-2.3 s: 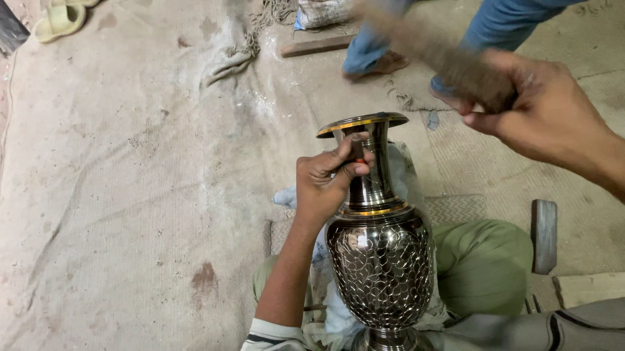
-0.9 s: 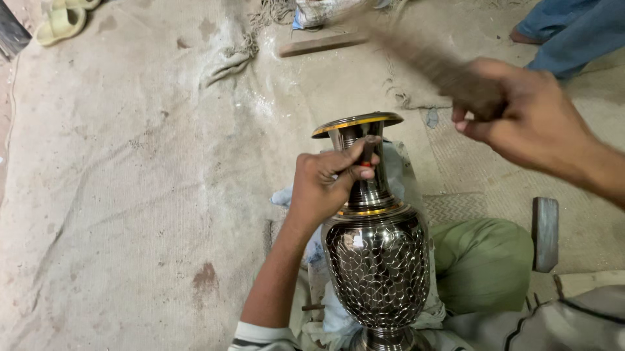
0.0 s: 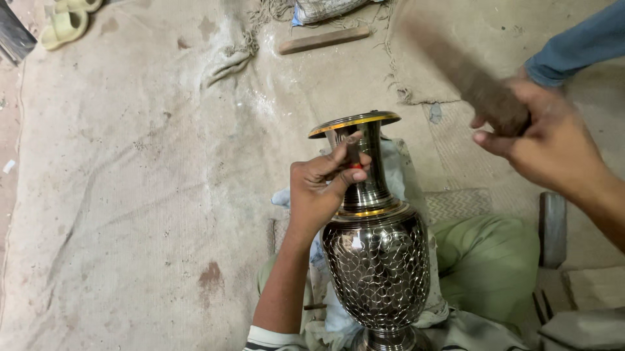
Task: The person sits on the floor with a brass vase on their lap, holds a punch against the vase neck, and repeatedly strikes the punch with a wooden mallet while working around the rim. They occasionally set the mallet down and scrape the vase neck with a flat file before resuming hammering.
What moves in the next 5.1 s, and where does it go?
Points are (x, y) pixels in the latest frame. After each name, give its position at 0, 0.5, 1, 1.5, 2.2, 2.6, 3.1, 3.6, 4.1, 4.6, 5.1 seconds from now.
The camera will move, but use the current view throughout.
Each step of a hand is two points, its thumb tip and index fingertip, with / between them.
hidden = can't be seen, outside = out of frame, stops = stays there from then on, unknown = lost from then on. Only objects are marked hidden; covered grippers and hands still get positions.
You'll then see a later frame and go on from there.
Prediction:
metal punch with red band: (354, 158) (340, 165) (341, 156) (361, 159) (374, 181) (349, 162) (340, 165) (343, 163) (349, 166) (372, 162) (378, 174)
wooden mallet stick: (476, 86) (404, 87) (426, 65) (445, 74) (451, 190) (460, 104) (397, 90) (450, 77) (443, 109) (457, 144) (431, 194)
left hand: (361, 169)/(361, 150) (350, 174)/(344, 154) (352, 168)/(348, 148) (364, 169)/(369, 154) (364, 180)/(391, 168) (356, 174)/(354, 148) (352, 176)/(346, 157) (354, 173)/(347, 149) (350, 172)/(353, 156) (368, 174)/(380, 153) (370, 185)/(384, 163)
right hand: (477, 138)/(477, 103) (454, 107)/(428, 89) (453, 83)/(417, 51) (473, 131)/(448, 114) (458, 205)/(461, 193) (472, 135)/(467, 113) (461, 107)/(427, 101) (469, 92)/(432, 59) (465, 121)/(433, 99) (454, 187)/(446, 164) (438, 208)/(442, 190)

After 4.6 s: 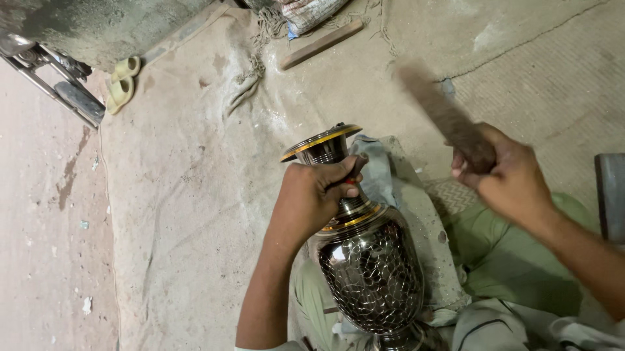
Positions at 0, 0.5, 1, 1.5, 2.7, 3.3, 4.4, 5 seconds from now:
metal punch with red band: (355, 171) (365, 180) (332, 176) (328, 180) (353, 167) (369, 173) (298, 184) (322, 166)
wooden mallet stick: (457, 129) (441, 184) (437, 120) (384, 110) (423, 122) (441, 177) (450, 200) (469, 186)
left hand: (354, 183)/(361, 161) (359, 192)/(369, 169) (338, 184)/(337, 169) (336, 186)/(334, 174) (350, 181)/(355, 155) (361, 190)/(380, 165) (311, 191)/(298, 168) (336, 179)/(314, 147)
right hand: (463, 174)/(449, 152) (451, 198)/(451, 178) (462, 139)/(447, 117) (443, 112)/(409, 104) (447, 158)/(432, 141) (433, 208)/(443, 181) (438, 236)/(433, 208) (449, 222)/(456, 199)

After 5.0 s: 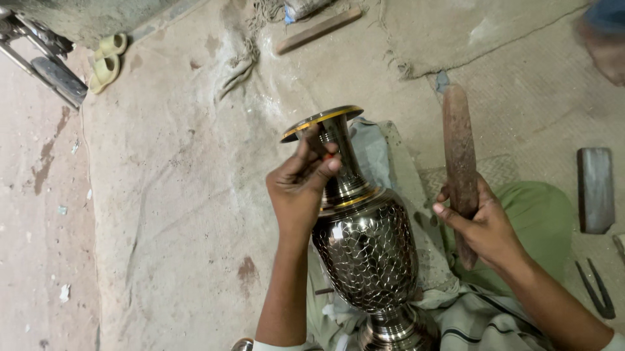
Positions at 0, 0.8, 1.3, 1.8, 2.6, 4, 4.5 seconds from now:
metal punch with red band: (319, 147) (329, 154) (328, 157) (339, 155) (350, 153) (281, 183) (315, 141)
wooden mallet stick: (461, 174) (425, 99) (394, 67) (429, 113) (429, 134) (426, 192) (485, 115)
left hand: (334, 160)/(312, 128) (336, 166)/(324, 133) (336, 164)/(332, 148) (334, 163)/(340, 140) (352, 161)/(359, 145) (294, 188)/(279, 167) (329, 150)/(302, 121)
right hand: (440, 208)/(448, 186) (441, 129)/(436, 101) (444, 92)/(407, 68) (464, 117)/(439, 95) (440, 152)/(429, 128) (411, 242)/(407, 207) (459, 165)/(474, 138)

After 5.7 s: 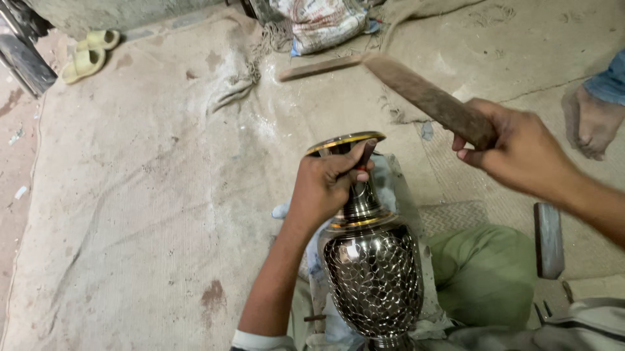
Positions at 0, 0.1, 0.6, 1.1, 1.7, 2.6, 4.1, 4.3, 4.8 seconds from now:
metal punch with red band: (365, 158) (371, 163) (379, 186) (358, 157) (363, 160) (334, 171) (339, 154) (351, 148) (367, 151)
wooden mallet stick: (451, 113) (452, 150) (500, 200) (470, 164) (444, 139) (393, 82) (404, 72) (433, 88) (459, 119)
left hand: (361, 168)/(371, 156) (365, 171)/(377, 158) (359, 190)/(387, 181) (360, 166)/(365, 141) (361, 168)/(371, 146) (347, 178)/(339, 162) (345, 158)/(341, 138) (355, 160)/(356, 138) (360, 162)/(374, 140)
right hand: (475, 152)/(457, 134) (469, 165)/(458, 145) (465, 210)/(468, 197) (473, 188)/(476, 173) (465, 153)/(454, 137) (435, 89)/(413, 79) (458, 86)/(423, 64) (471, 111)/(445, 87) (453, 159)/(453, 133)

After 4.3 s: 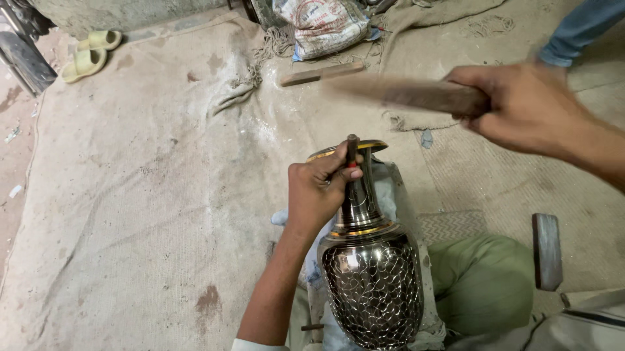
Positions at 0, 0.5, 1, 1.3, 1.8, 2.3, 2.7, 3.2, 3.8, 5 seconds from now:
metal punch with red band: (352, 154) (368, 158) (368, 164) (363, 157) (375, 156) (370, 161) (352, 155) (342, 157) (339, 163) (364, 158)
wooden mallet stick: (435, 97) (459, 128) (458, 132) (453, 154) (474, 122) (451, 148) (426, 111) (391, 66) (403, 88) (463, 99)
left hand: (356, 166)/(357, 145) (361, 169)/(376, 147) (361, 175)/(376, 151) (360, 171)/(372, 150) (359, 169)/(382, 139) (363, 171)/(378, 143) (356, 167)/(355, 148) (353, 170)/(341, 146) (350, 169)/(345, 155) (363, 171)/(367, 139)
right hand: (472, 120)/(446, 97) (453, 168)/(453, 142) (460, 173)/(450, 147) (472, 172)/(460, 148) (464, 165)/(465, 144) (470, 162)/(464, 141) (467, 114)/(442, 90) (423, 88)/(402, 54) (437, 79)/(404, 74) (504, 112)/(472, 83)

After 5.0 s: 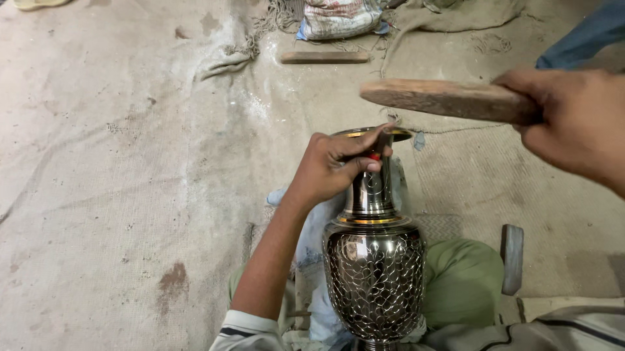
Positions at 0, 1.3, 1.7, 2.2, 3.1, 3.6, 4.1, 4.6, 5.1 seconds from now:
metal punch with red band: (379, 146) (354, 152) (347, 159) (354, 150) (346, 151) (368, 152) (374, 165) (298, 158) (313, 149)
wooden mallet stick: (483, 102) (418, 45) (405, 87) (419, 70) (429, 76) (438, 142) (474, 157) (427, 206) (409, 212)
left hand: (374, 161)/(387, 128) (359, 159)/(360, 142) (355, 165)/(353, 149) (361, 158)/(359, 137) (350, 159)/(353, 141) (360, 164)/(375, 138) (367, 173)/(386, 156) (316, 172)/(312, 150) (321, 168)/(313, 141)
right hand: (521, 121)/(495, 88) (462, 91)/(446, 71) (466, 91)/(436, 82) (462, 99)/(444, 80) (487, 115)/(457, 92) (454, 155)/(442, 143) (445, 183)/(457, 166) (400, 240)/(407, 214) (398, 245)/(392, 216)

